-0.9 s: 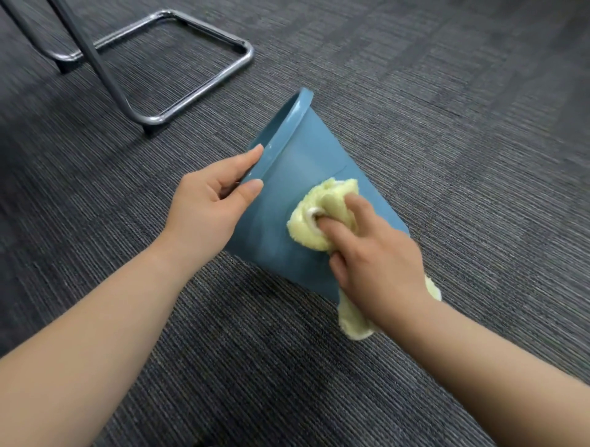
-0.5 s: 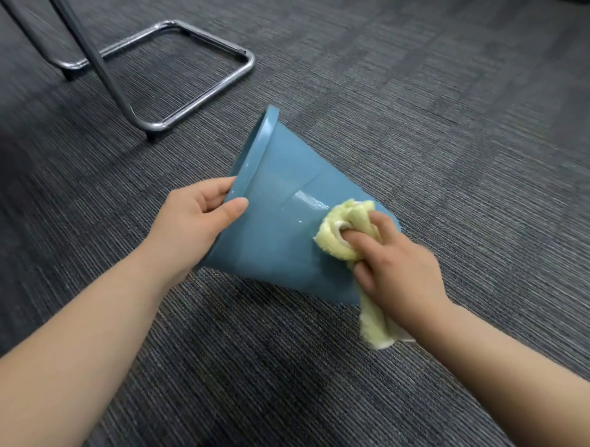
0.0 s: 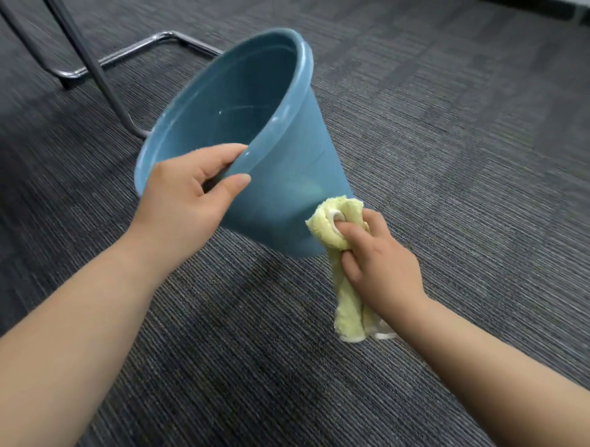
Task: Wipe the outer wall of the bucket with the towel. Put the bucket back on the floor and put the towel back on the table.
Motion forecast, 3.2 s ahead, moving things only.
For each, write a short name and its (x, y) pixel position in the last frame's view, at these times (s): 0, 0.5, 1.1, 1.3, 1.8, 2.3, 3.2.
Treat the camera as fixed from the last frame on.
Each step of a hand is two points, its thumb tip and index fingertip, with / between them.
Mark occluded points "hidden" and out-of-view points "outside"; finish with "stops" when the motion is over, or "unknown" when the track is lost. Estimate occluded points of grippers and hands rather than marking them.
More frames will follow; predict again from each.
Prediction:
blue plastic bucket: (251, 147) (250, 185) (250, 178) stops
yellow-green towel: (348, 258) (392, 256) (436, 190) (435, 142) hidden hidden hidden
left hand: (250, 176)/(277, 150) (277, 221)/(284, 201) (318, 209)/(329, 170) (382, 102)/(370, 90) unknown
right hand: (341, 249)/(329, 221) (386, 248)/(381, 223) (430, 181)/(429, 150) (422, 140)/(416, 97) unknown

